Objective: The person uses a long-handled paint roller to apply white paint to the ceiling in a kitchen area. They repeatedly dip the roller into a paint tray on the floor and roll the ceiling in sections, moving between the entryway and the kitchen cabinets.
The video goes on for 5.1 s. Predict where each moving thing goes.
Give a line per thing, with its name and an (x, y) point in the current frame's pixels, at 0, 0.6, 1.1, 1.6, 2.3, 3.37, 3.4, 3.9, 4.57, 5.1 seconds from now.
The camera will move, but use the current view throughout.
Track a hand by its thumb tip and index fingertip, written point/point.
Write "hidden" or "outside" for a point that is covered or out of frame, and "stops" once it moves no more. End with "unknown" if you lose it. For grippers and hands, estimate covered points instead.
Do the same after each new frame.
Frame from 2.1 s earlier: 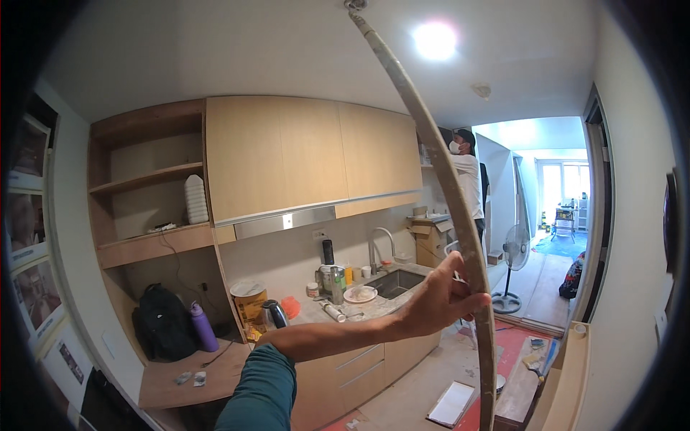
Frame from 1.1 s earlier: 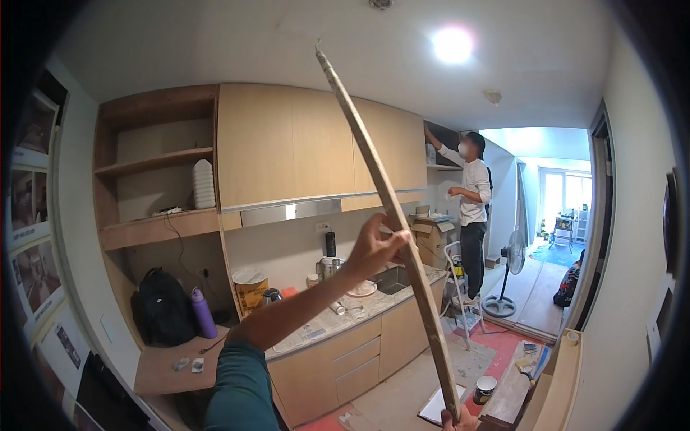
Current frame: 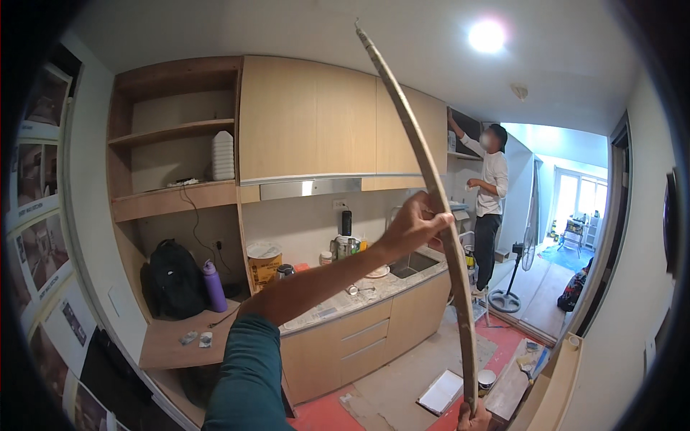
paint roller on long wooden pole: (433, 185) (385, 188) (391, 195) (397, 195) (466, 177) (482, 186) (485, 187) (496, 194) (501, 192) (425, 226)
left hand: (449, 216)/(441, 207) (377, 159)/(375, 161) (379, 162)/(376, 165) (389, 169)/(383, 170) (494, 248)/(481, 229) (504, 253)/(493, 237) (509, 259)/(498, 241) (518, 286)/(509, 262) (516, 342)/(512, 312) (449, 334)/(450, 326)
right hand: (464, 405)/(465, 404) (440, 334)/(442, 345) (437, 337)/(438, 348) (443, 343)/(443, 350) (475, 414)/(479, 409) (476, 428)/(479, 424) (476, 429)/(479, 424) outside outside outside

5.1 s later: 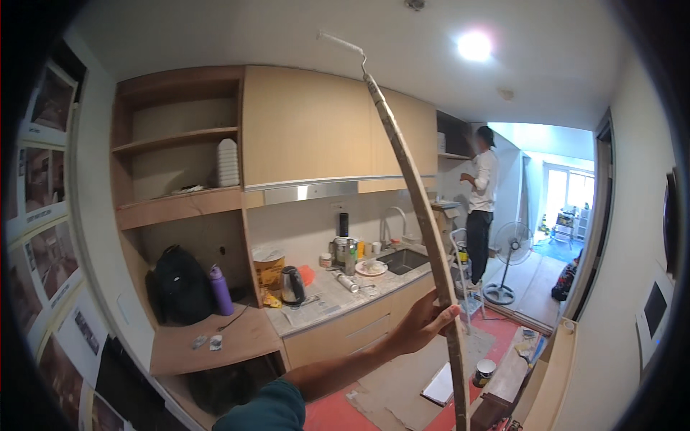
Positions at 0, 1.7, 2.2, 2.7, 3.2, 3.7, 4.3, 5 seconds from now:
paint roller on long wooden pole: (427, 221) (400, 420) (402, 418) (410, 404) (430, 387) (429, 392) (431, 389) (423, 404)
right hand: outside outside outside outside (406, 418)/(412, 418) (408, 421)/(412, 420) (408, 421)/(416, 419) outside

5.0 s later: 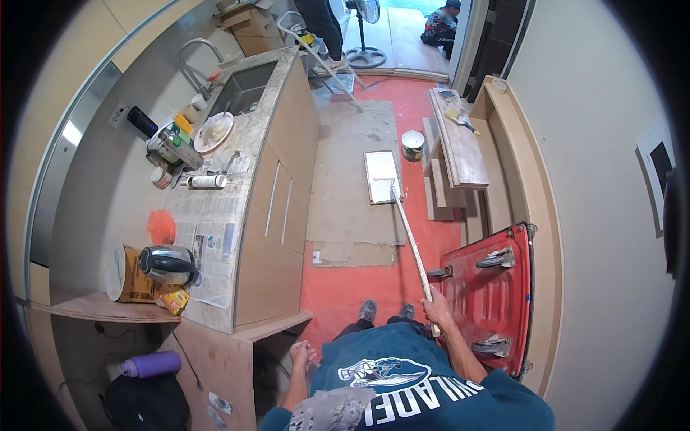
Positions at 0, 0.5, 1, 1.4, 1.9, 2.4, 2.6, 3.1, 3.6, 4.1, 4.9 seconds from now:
paint roller on long wooden pole: (412, 241) (413, 245) (412, 246) (411, 252) (415, 262) (412, 260) (410, 247) (412, 251) (415, 259) (410, 239) (412, 259)
left hand: (305, 341)/(308, 343) (307, 332)/(309, 334) (312, 329)/(313, 332) (312, 325)/(314, 328) (312, 328)/(313, 331) (317, 321)/(318, 324) (318, 327)/(320, 332) (322, 324)/(324, 328) (321, 322)/(323, 327) (321, 320)/(323, 324) (321, 316)/(319, 317)
right hand: (424, 297)/(429, 280) (424, 301)/(429, 285) (424, 299)/(428, 285) (424, 308)/(428, 291) (427, 319)/(431, 303) (428, 323)/(433, 305) (420, 298)/(422, 283) (425, 305)/(428, 290) (438, 329)/(446, 308) (425, 298)/(431, 280) (427, 328)/(435, 310)

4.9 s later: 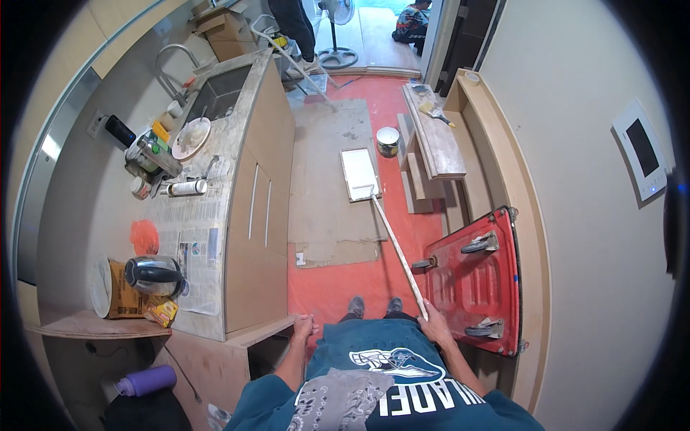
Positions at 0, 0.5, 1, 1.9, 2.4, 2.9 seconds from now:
paint roller on long wooden pole: (398, 250) (396, 248) (396, 252) (448, 264) (422, 206) (341, 93)
left hand: (311, 315)/(309, 317) (310, 311)/(311, 315) (305, 312)/(306, 315) (421, 275)/(420, 279) (448, 265)/(443, 272) (453, 298)/(447, 299)
right hand: (419, 316)/(426, 297) (419, 311)/(424, 289) (418, 319)/(424, 298) (469, 368)/(479, 342) (475, 366)/(481, 349) (429, 339)/(429, 334)

